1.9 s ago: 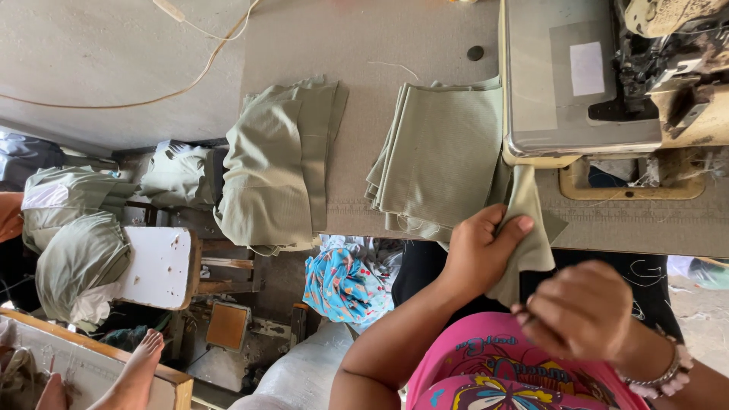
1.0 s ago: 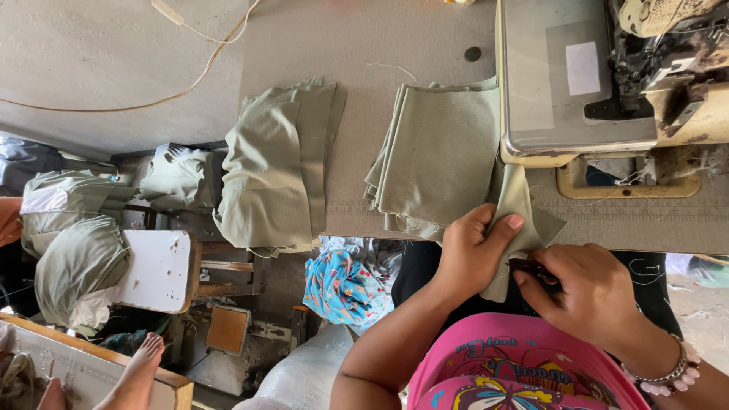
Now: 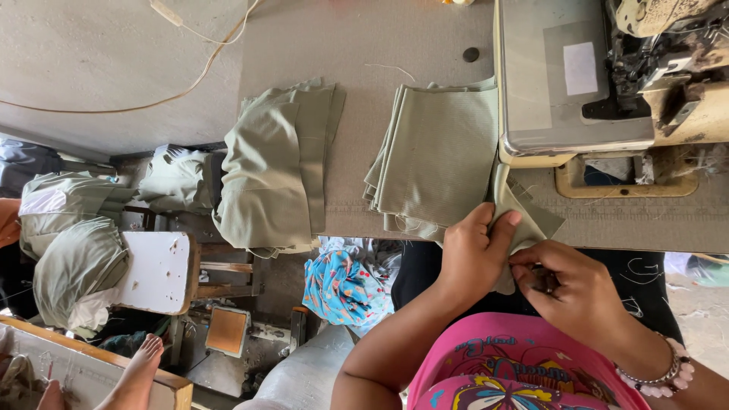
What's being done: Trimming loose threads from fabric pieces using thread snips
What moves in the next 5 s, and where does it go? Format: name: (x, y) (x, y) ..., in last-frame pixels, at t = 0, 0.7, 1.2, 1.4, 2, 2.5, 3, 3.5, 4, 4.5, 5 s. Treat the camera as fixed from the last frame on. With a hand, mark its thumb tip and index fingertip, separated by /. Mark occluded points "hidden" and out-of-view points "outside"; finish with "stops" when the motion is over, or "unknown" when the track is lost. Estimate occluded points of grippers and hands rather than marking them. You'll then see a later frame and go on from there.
black thread snips: (541, 279) (589, 261) (667, 229) (607, 276) (442, 126) (488, 174) (530, 218) (502, 256) (498, 251) (509, 251) (509, 251)
sage green fabric piece: (515, 233) (526, 234) (572, 267) (527, 261) (409, 238) (267, 165) (268, 180) stops
sage green fabric piece: (439, 155) (439, 155) (439, 155) (439, 155) (439, 155) (439, 155) (447, 165) (425, 199) (446, 233) (470, 229) (471, 229)
left hand: (515, 216)/(488, 239) (532, 234)/(504, 250) (514, 294)/(491, 281) (518, 282)/(521, 262) (310, 247)/(306, 222) (304, 205)/(289, 188) (405, 190)/(385, 200) (382, 196)/(383, 200) (433, 229)/(430, 232) (466, 234)/(467, 232) (469, 234)/(468, 229)
right hand: (522, 273)/(512, 266) (571, 240)/(565, 259) (617, 233)/(616, 221) (555, 284)/(575, 262) (410, 160)/(396, 153) (318, 115)/(307, 109) (491, 223)/(482, 202) (480, 254)/(474, 237) (482, 264)/(493, 241) (496, 259)/(509, 246) (497, 258)/(508, 248)

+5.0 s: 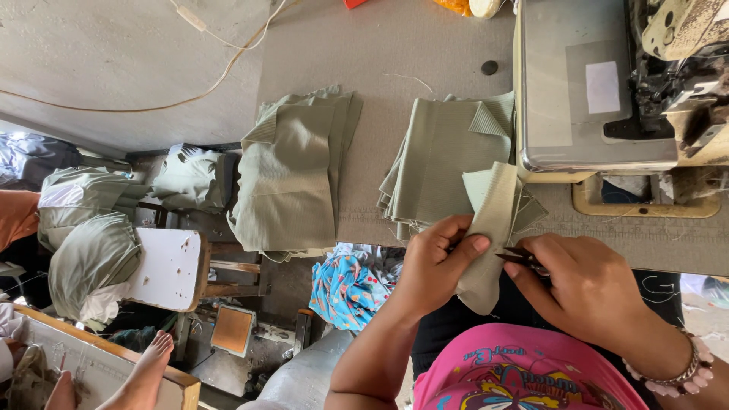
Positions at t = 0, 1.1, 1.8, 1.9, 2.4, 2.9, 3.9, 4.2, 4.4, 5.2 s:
black thread snips: (525, 259) (569, 253) (548, 246) (547, 246) (558, 255) (549, 252) (548, 259) (572, 276) (552, 258) (551, 258)
sage green fabric piece: (487, 236) (511, 251) (488, 268) (488, 268) (489, 269) (491, 270) (501, 267) stops
left hand: (486, 240)/(485, 236) (508, 245)/(498, 252) (501, 233)/(475, 256) (502, 234)/(475, 258) (501, 231)/(472, 255) (503, 236)/(473, 258) (511, 239)/(486, 262) (509, 234)/(476, 256) stops
right hand: (513, 265)/(525, 256) (527, 258)/(534, 215) (532, 247)/(541, 236) (534, 248)/(542, 235) (538, 255)/(549, 245) (530, 250)/(541, 244) (528, 261)/(539, 251) (543, 274)/(558, 262) (533, 256)/(545, 252) (531, 256)/(543, 252)

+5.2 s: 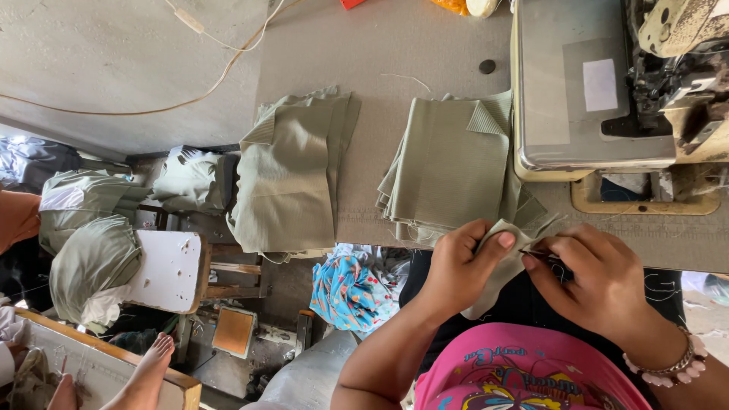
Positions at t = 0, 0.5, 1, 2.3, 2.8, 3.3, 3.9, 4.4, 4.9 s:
black thread snips: (549, 257) (550, 258) (546, 259) (543, 261) (543, 261) (543, 261) (573, 258) (572, 262) (540, 255)
left hand: (511, 236)/(477, 259) (514, 238)/(480, 261) (511, 235)/(477, 258) (513, 237)/(477, 260) (510, 235)/(480, 259) (510, 235)/(475, 260) (521, 250)/(478, 264) (501, 233)/(468, 255) (498, 236)/(473, 260)
right hand: (529, 256)/(541, 252) (531, 257)/(544, 251) (530, 257)/(541, 252) (525, 257)/(540, 254) (525, 258)/(542, 257) (525, 258)/(542, 257) (539, 260)/(535, 250) (544, 270)/(555, 235) (527, 262)/(535, 248)

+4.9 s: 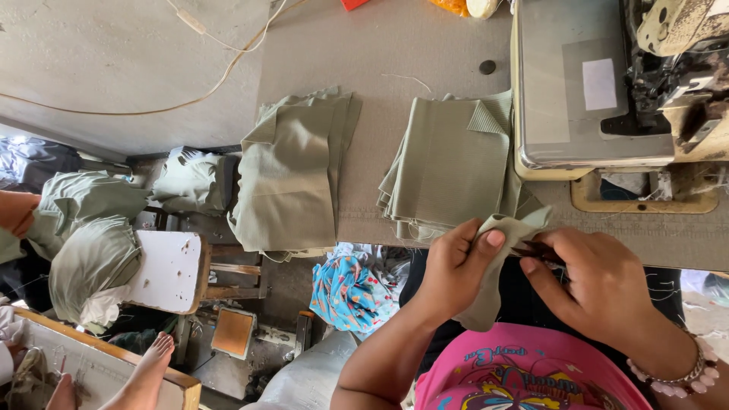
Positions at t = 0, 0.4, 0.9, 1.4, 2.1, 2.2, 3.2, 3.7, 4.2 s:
black thread snips: (541, 253) (539, 256) (554, 281) (539, 261) stops
right hand: (528, 261)/(535, 246) (528, 264)/(536, 252) (532, 286)/(542, 273) (526, 265)/(539, 258) stops

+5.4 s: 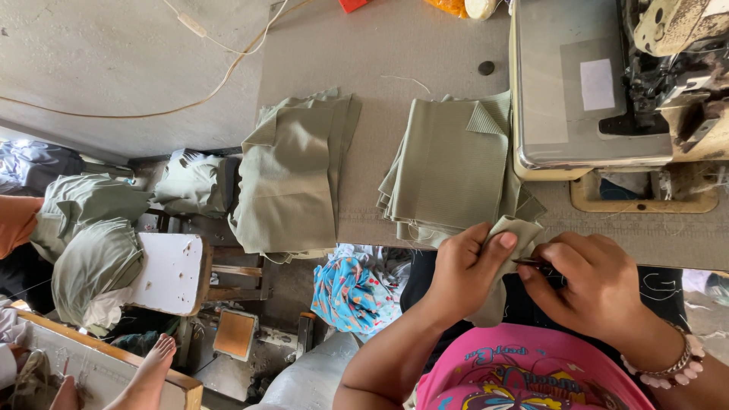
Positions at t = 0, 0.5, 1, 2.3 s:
black thread snips: (538, 265) (539, 271) (538, 267) (552, 272)
right hand: (523, 266)/(541, 259) (525, 272)/(540, 260) (522, 268)/(540, 259) (527, 268)/(523, 264)

